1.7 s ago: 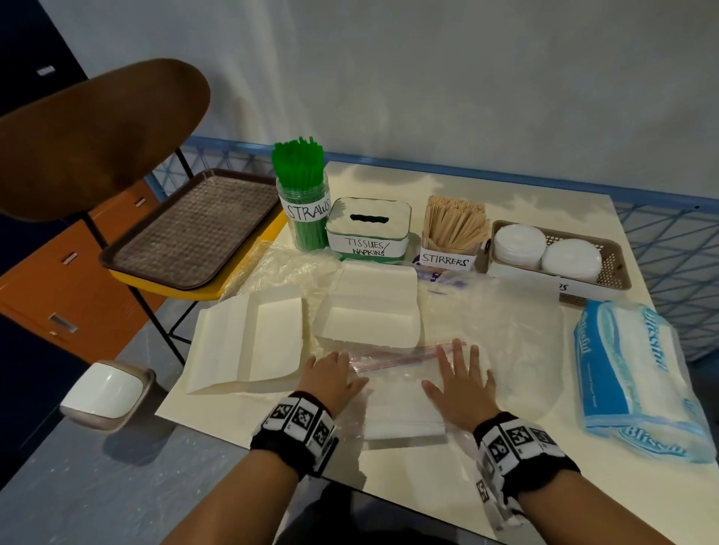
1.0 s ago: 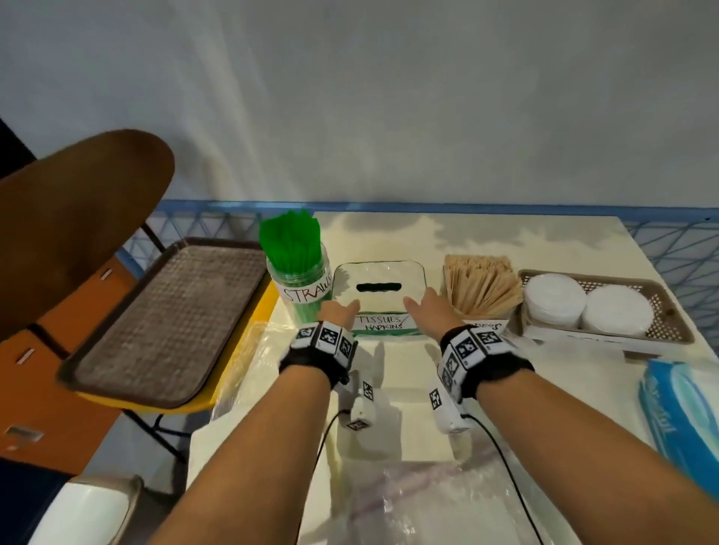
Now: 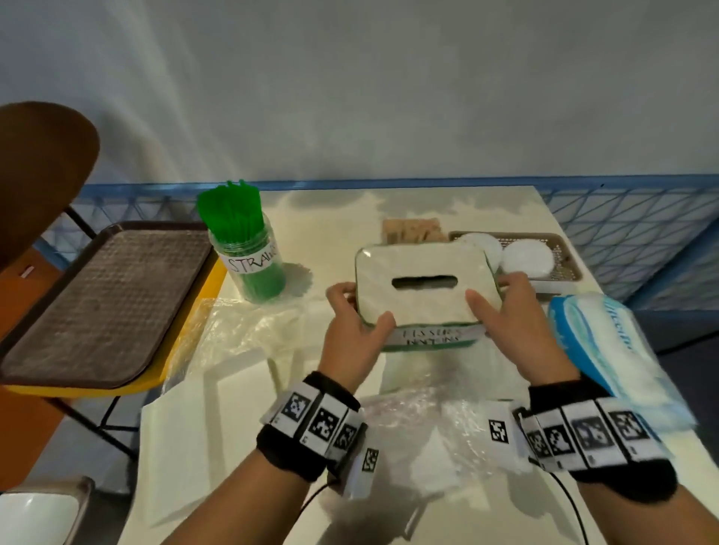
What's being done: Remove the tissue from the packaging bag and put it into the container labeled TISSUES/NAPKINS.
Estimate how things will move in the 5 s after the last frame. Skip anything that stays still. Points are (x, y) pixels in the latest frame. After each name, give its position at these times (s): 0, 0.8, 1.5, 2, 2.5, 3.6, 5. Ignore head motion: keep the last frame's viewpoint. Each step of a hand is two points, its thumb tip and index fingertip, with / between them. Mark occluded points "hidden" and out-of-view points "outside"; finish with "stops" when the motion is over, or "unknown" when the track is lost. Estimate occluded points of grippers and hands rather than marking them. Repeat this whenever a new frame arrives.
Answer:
green tissue box labeled TISSUES/NAPKINS: (429, 330) (486, 384) (471, 384) (473, 373) (465, 355) (472, 347) (471, 349)
cream slotted tissue box lid: (426, 283) (486, 341) (482, 345) (469, 330) (508, 304) (471, 440) (471, 440)
blue and clear tissue packaging bag: (616, 357) (616, 357) (616, 357) (616, 357) (616, 357) (616, 357) (576, 412)
left hand: (387, 309)/(360, 285) (461, 371)/(434, 321) (441, 381)/(437, 292) (439, 383)/(434, 289) (455, 381)/(452, 299) (490, 327)/(477, 282) (516, 393)/(534, 348)
right hand: (465, 289)/(487, 280) (523, 360)/(544, 341) (440, 344)/(448, 341) (449, 325)/(456, 343) (516, 299)/(504, 315) (542, 355)/(545, 346) (562, 406)/(588, 364)

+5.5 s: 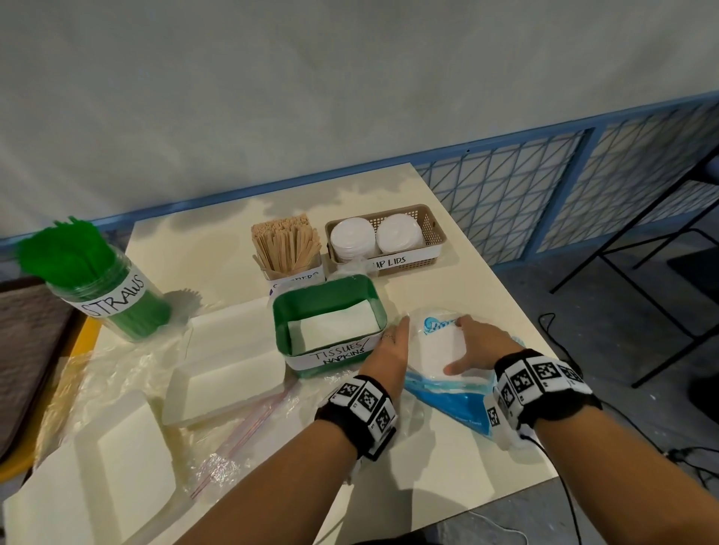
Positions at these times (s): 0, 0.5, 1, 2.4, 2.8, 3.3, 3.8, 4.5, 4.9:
blue and clear tissue packaging bag: (458, 371) (462, 378) (460, 376) (436, 358) stops
stack of white tissues: (436, 348) (432, 353) (428, 348) (396, 278) (317, 259) (323, 302) (323, 315) (320, 322) (323, 325)
left hand: (393, 357)/(405, 313) (400, 363)/(401, 312) (390, 352)/(390, 326) (383, 281)/(369, 253) (290, 268)/(280, 266) (297, 306)/(268, 297) (301, 323)/(264, 298) (283, 315)/(290, 287) (298, 342)/(293, 305)
right hand: (442, 370)/(457, 321) (439, 373)/(443, 315) (440, 366)/(434, 324) (403, 287)/(419, 233) (347, 260)/(371, 241) (343, 299)/(353, 264) (349, 292)/(349, 285) (331, 290)/(330, 269) (344, 319)/(333, 291)

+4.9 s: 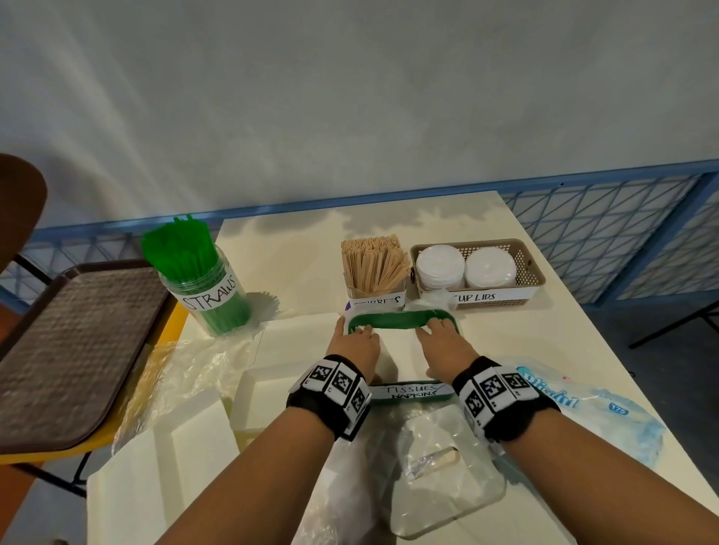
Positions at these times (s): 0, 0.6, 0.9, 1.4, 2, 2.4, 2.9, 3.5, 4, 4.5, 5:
blue and clear tissue packaging bag: (584, 416) (584, 416) (592, 450) (586, 440) (564, 435) (564, 441) (557, 439) (541, 431) (534, 393) (540, 424) (570, 404)
stack of white tissues: (401, 354) (433, 355) (407, 355) (407, 355) (407, 355) (407, 355) (407, 355) (407, 355) (407, 355) (407, 355) hidden
stack of white tissues: hidden hidden (541, 411) (523, 402) (510, 404) (511, 411) (511, 408) (559, 373) (616, 307) (572, 287) (416, 320)
left hand: (378, 369)/(375, 328) (439, 325)/(437, 315) (535, 419)/(524, 385) (506, 437)/(497, 366) (498, 436)/(475, 358) (498, 437)/(473, 356) (498, 429)/(472, 354) (474, 412)/(481, 360) (471, 403)/(468, 366) (494, 411)/(478, 400) (414, 316)/(408, 290)
right hand: (428, 352)/(418, 320) (478, 325)/(473, 324) (557, 404)/(553, 388) (509, 415)/(531, 375) (512, 434)/(510, 390) (519, 442)/(504, 391) (508, 425)/(509, 392) (554, 359)/(560, 342) (622, 288)/(625, 272) (571, 264)/(578, 244) (408, 312)/(415, 278)

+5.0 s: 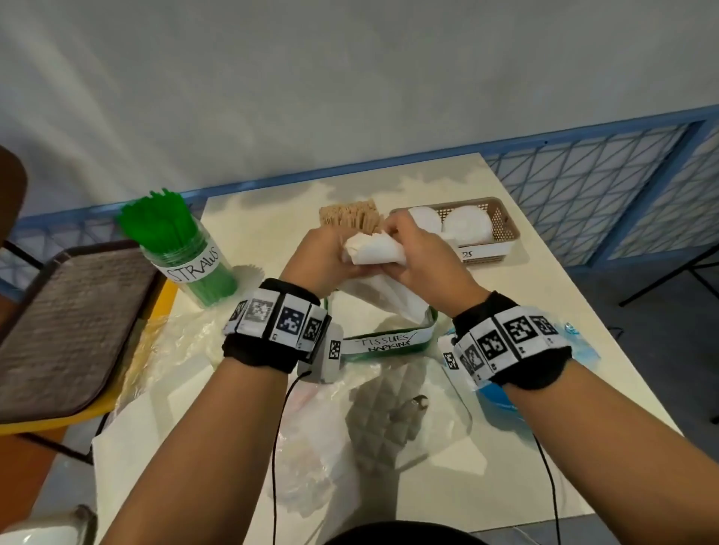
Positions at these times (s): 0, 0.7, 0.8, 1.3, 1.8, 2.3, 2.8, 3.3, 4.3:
stack of white tissues: (380, 270) (380, 300) (381, 305) (383, 302) (377, 305) (378, 307) (374, 307) (366, 307) (386, 303)
left hand: (382, 268)/(376, 245) (356, 296)/(335, 278) (354, 297)/(338, 281) (366, 307)/(357, 270) (351, 324)/(351, 282) (353, 329)/(350, 289) (348, 298)/(351, 300) (340, 291)/(343, 293) (345, 304)/(349, 301)
right hand: (375, 264)/(381, 232) (406, 284)/(407, 260) (409, 283)/(402, 264) (413, 290)/(404, 259) (407, 308)/(395, 279) (405, 310)/(394, 283) (390, 295)/(389, 292) (368, 325)/(363, 301) (412, 427)/(400, 409)

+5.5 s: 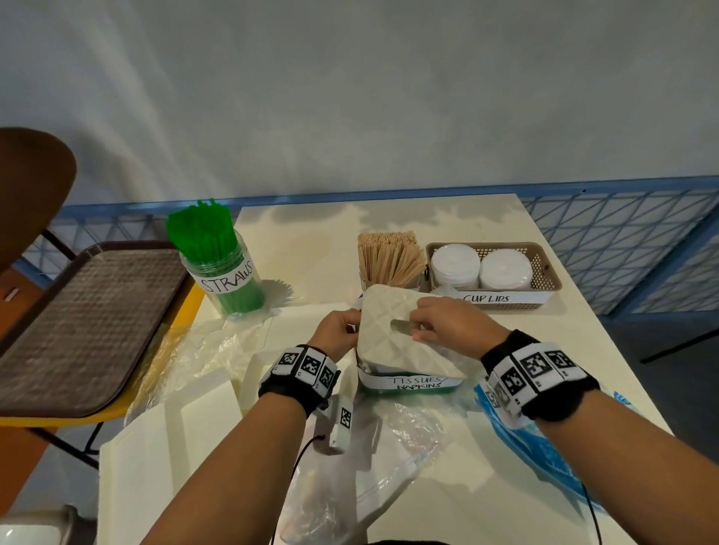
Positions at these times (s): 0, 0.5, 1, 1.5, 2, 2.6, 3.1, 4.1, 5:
green tissue box labeled TISSUES/NAPKINS: (410, 373) (410, 373) (410, 373) (410, 373) (410, 373) (410, 373) (410, 373) (427, 366) (424, 372)
cream slotted tissue box lid: (407, 329) (401, 326) (400, 328) (403, 330) (407, 340) (413, 338) (413, 338) (423, 332) (419, 338)
stack of white tissues: (388, 369) (391, 362) (387, 361) (399, 324) (396, 332) (407, 323) (409, 323) (421, 318) (415, 323)
left hand: (365, 337)/(376, 323) (373, 335)/(377, 319) (363, 324)/(379, 326) (385, 328)/(369, 308) (386, 335)/(387, 322) (389, 324)/(379, 326) (380, 327)/(379, 324) (385, 318)/(370, 297) (389, 326)/(375, 305)
right hand: (410, 332)/(415, 332) (403, 324)/(394, 322) (401, 324)/(399, 327) (403, 309)/(401, 311) (396, 321)/(398, 321) (423, 315)/(419, 315) (432, 308)/(435, 313) (459, 299)/(448, 295) (444, 311)/(442, 302)

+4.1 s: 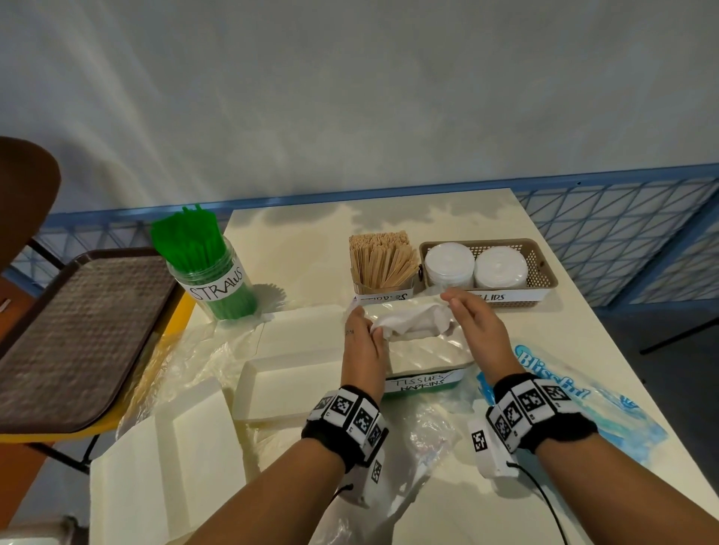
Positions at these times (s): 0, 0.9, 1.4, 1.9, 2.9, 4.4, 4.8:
green tissue box labeled TISSUES/NAPKINS: (420, 372) (418, 379) (416, 382) (412, 384) (413, 379) (318, 305) (121, 320)
cream slotted tissue box lid: (417, 336) (413, 342) (415, 344) (411, 347) (413, 345) (312, 257) (108, 276)
stack of white tissues: (415, 321) (409, 327) (411, 329) (408, 334) (413, 331) (310, 242) (102, 260)
left hand: (378, 323)/(362, 301) (382, 330)/(368, 309) (371, 325)/(370, 316) (388, 332)/(373, 302) (383, 322)/(389, 326) (263, 278)/(253, 260) (47, 305)/(92, 300)
right hand: (453, 301)/(441, 296) (437, 314)/(435, 304) (444, 305)/(442, 297) (440, 325)/(443, 299) (443, 326)/(436, 328) (359, 241)/(365, 241) (235, 264)/(226, 249)

